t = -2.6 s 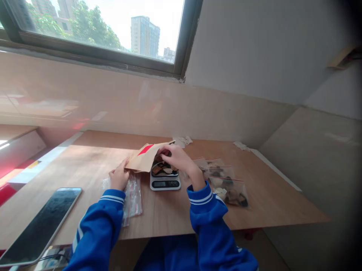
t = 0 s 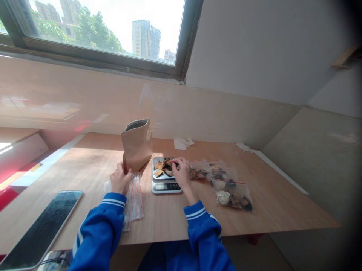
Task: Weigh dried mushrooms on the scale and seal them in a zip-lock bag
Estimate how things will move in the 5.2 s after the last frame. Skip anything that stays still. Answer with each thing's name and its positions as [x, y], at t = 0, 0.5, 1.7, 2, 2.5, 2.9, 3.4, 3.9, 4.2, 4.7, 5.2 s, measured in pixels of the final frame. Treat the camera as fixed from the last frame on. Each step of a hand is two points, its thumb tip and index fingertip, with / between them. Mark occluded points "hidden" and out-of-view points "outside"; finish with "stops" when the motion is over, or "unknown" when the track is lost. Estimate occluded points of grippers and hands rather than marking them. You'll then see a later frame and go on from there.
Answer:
clear zip-lock bag with red seal: hidden hidden [131, 203] [130, 201] [142, 194] [148, 184] [142, 177] stops
pale and dark dried mushroom pieces: hidden hidden hidden hidden hidden hidden hidden [172, 174] [172, 173] [171, 159] [166, 162]
left hand: [131, 167]/[127, 164] [127, 166]/[120, 160] [139, 189]/[144, 185] [141, 202]/[141, 188] [149, 193]/[152, 183] [134, 176]/[138, 173] [129, 174]/[136, 169] [131, 174]/[136, 169] [131, 173]/[136, 169] [135, 174]/[139, 168] [136, 175]/[139, 167]
right hand: [174, 163]/[171, 163] [190, 174]/[187, 170] [192, 173]/[188, 170] [195, 173]/[190, 166] [153, 189]/[155, 184] [173, 178]/[171, 175] [172, 176]/[168, 168] [176, 177]/[170, 172] [178, 175]/[172, 173] [172, 164]/[172, 158] [172, 163]/[166, 159]

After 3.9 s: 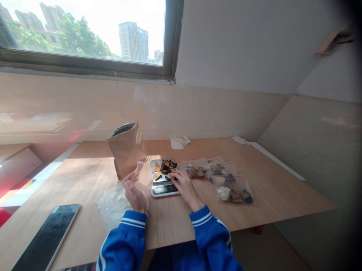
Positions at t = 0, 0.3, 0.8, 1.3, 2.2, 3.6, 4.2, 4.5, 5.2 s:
pale and dark dried mushroom pieces: [170, 176] [171, 175] [167, 161] [163, 166] hidden hidden hidden hidden hidden
brown dried mushroom pieces: hidden hidden hidden hidden [162, 176] [148, 179] hidden hidden hidden
brown dried mushroom pieces: hidden hidden hidden hidden hidden hidden [157, 166] [157, 171] [145, 169]
right hand: [175, 178]/[169, 174] [177, 177]/[170, 175] [169, 166]/[168, 160] [169, 165]/[163, 162] [163, 179]/[162, 175] [150, 170]/[149, 168] [156, 167]/[153, 162] [155, 171]/[152, 168] [148, 162]/[144, 162]

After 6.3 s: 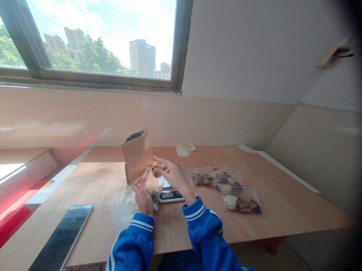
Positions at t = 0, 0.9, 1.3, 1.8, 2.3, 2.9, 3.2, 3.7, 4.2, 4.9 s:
clear zip-lock bag with red seal: hidden [165, 196] [180, 202] [180, 206] [181, 209] [181, 210] [181, 210] [180, 211] stops
right hand: [157, 168]/[155, 158] [177, 192]/[180, 184] [199, 192]/[190, 192] [202, 196]/[196, 194] [205, 198]/[198, 195] [204, 197]/[199, 195] [202, 198]/[198, 196] [198, 199]/[194, 197] [198, 199]/[195, 197] [194, 201]/[191, 199]

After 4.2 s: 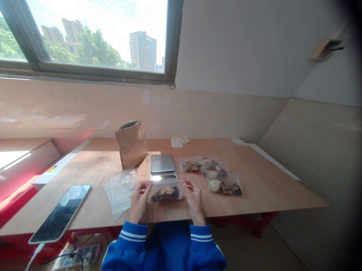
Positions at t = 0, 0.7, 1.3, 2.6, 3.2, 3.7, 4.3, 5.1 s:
left hand: [152, 184]/[152, 183] [155, 185]/[155, 185] [155, 185]/[156, 185] [160, 190]/[161, 188] [161, 191]/[163, 190] [161, 189]/[161, 188] [162, 190]/[163, 188] [158, 185]/[161, 187]
right hand: [183, 181]/[181, 181] [179, 182]/[177, 182] [180, 183]/[178, 182] [171, 187]/[169, 185] [168, 189]/[165, 183] [165, 187]/[164, 186] [164, 189]/[163, 190] [166, 187]/[162, 190]

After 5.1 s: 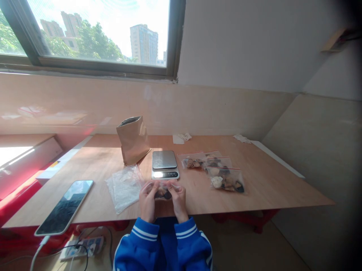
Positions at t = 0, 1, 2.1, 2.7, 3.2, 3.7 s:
clear zip-lock bag with red seal: [163, 191] [164, 191] [197, 174] stops
left hand: [160, 181]/[163, 183] [148, 178]/[160, 182] [130, 178]/[140, 180] [119, 177]/[124, 176] [132, 164]/[113, 155] [134, 160]/[128, 154]
right hand: [168, 183]/[164, 186] [182, 177]/[170, 179] [206, 152]/[208, 154] [192, 171]/[194, 164] [193, 174]/[195, 164] [188, 178]/[186, 168]

